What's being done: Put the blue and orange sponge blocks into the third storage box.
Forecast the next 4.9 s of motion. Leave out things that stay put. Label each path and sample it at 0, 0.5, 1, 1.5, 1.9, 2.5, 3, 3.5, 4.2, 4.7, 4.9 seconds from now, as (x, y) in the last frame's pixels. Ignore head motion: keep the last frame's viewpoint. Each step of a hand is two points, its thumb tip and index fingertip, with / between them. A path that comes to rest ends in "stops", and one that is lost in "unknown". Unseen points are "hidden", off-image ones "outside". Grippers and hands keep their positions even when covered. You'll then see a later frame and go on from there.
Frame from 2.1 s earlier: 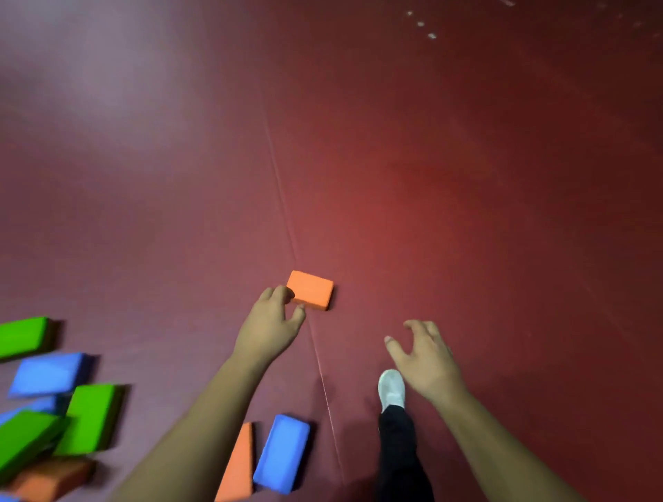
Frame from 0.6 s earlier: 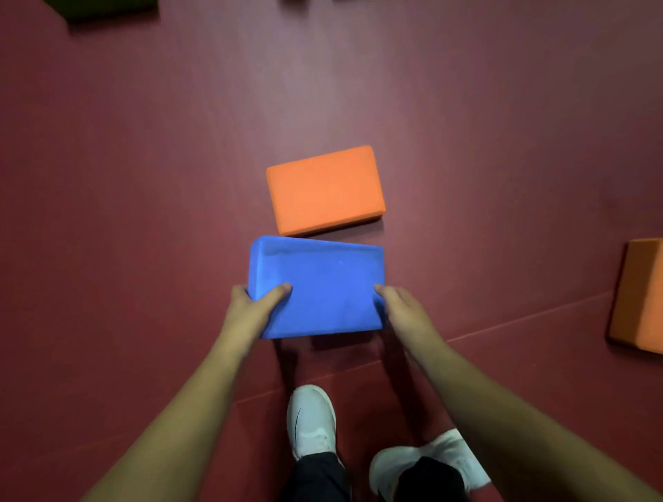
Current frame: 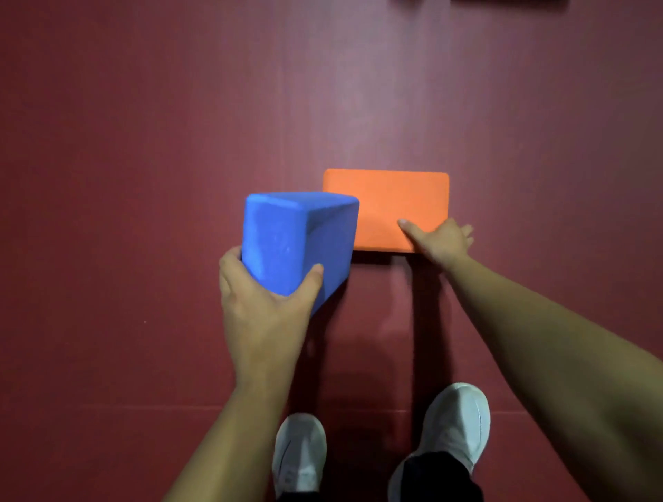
blue sponge block: (300, 246) (165, 80) hidden hidden hidden hidden hidden hidden outside outside outside
orange sponge block: (387, 210) (531, 49) hidden hidden hidden hidden hidden hidden outside outside outside
left hand: (319, 266)/(252, 249) outside unknown
right hand: (401, 220)/(442, 232) (537, 101)/outside unknown

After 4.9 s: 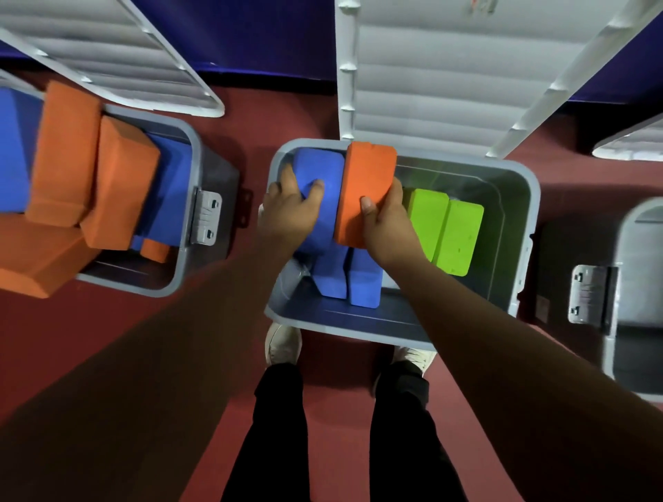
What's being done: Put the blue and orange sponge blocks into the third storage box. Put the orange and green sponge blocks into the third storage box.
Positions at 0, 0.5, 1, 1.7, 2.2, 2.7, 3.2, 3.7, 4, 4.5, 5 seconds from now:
blue sponge block: (317, 197) (316, 182) stops

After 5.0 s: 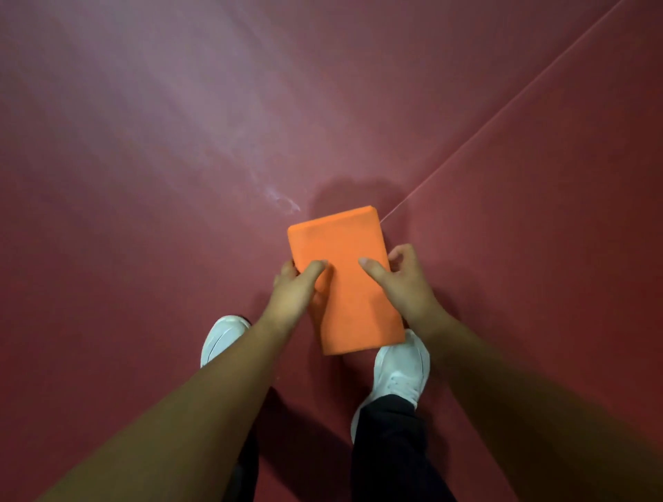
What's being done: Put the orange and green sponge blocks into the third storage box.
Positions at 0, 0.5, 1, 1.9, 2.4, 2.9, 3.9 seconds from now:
orange sponge block: (346, 279) outside hidden outside outside hidden hidden

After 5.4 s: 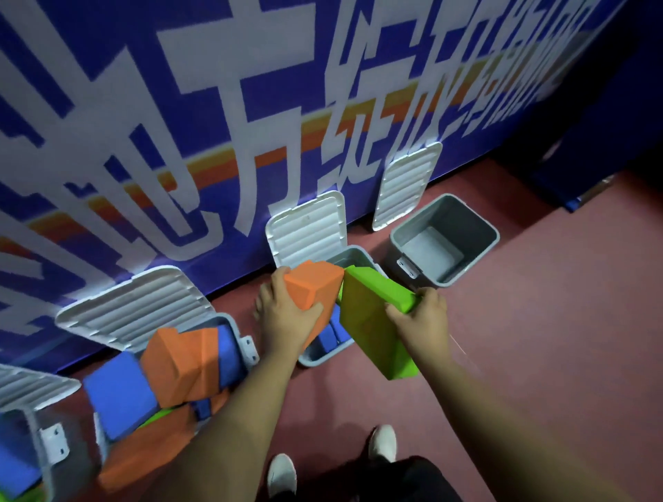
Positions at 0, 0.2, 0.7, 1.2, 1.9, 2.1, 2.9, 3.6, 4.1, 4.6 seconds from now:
orange sponge block: (313, 295) (337, 259) (348, 259) (339, 280) (343, 287) stops
green sponge block: (379, 321) (391, 274) (379, 254) (359, 273) (363, 282) stops
left hand: (318, 303)/(287, 268) (345, 263)/(316, 237) (362, 262)/(340, 247) (355, 287)/(346, 286) (346, 206)/(339, 204) (355, 127)/(344, 125) (464, 105)/(452, 94) unknown
right hand: (387, 307)/(411, 298) (401, 261)/(421, 256) (383, 255)/(394, 248) (362, 280)/(369, 274) (391, 202)/(398, 203) (416, 140)/(421, 137) (551, 161)/(582, 163) unknown

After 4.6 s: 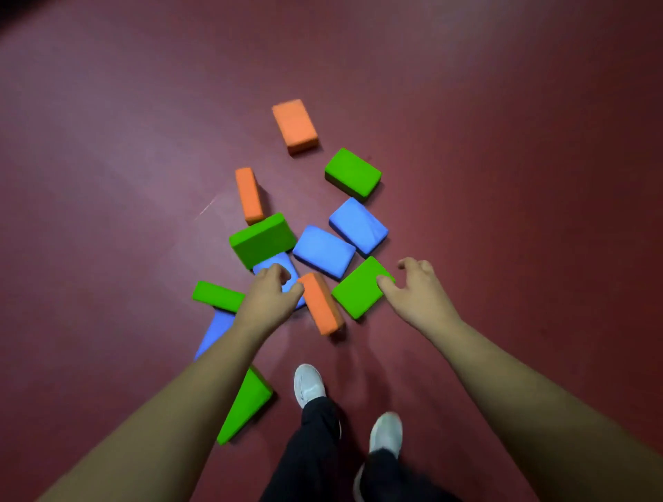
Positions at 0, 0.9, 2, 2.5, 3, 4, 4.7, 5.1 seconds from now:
orange sponge block: (321, 303) (323, 286) (310, 225) (118, 31) outside hidden outside outside
green sponge block: (363, 287) (365, 285) (370, 236) (368, 100) (190, 159) hidden outside outside
left hand: (298, 284)/(289, 282) (339, 307)/(315, 305) (307, 223)/(277, 212) outside unknown
right hand: (378, 279)/(396, 271) (368, 284)/(377, 282) (370, 227)/(398, 205) (379, 56)/outside (161, 148)/outside unknown

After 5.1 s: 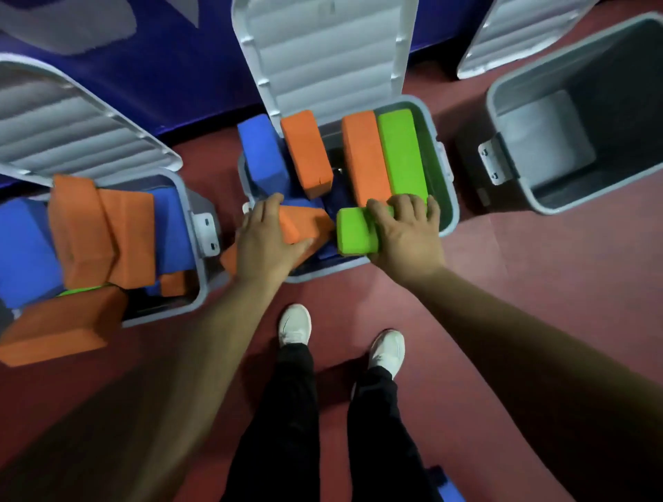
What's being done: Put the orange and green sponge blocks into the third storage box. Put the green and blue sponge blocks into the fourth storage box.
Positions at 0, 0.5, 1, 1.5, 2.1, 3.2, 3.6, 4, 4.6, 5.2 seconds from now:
orange sponge block: (295, 234) (296, 221) (286, 202) (280, 218) (278, 219) outside outside outside hidden hidden
green sponge block: (363, 230) (360, 227) (353, 224) (338, 220) (337, 219) (343, 207) (343, 207) (343, 207) hidden hidden
green sponge block: (386, 484) (386, 484) (386, 484) (386, 484) (386, 484) (386, 484) (386, 484) (386, 484) (386, 484) (398, 476)
left hand: (310, 240)/(279, 197) (304, 219)/(296, 176) (283, 215)/(263, 177) (286, 215)/(245, 188) (276, 209)/(247, 187) unknown
right hand: (370, 254)/(376, 206) (353, 231)/(362, 186) (358, 237)/(366, 191) (345, 226)/(363, 181) (353, 229)/(391, 187) unknown

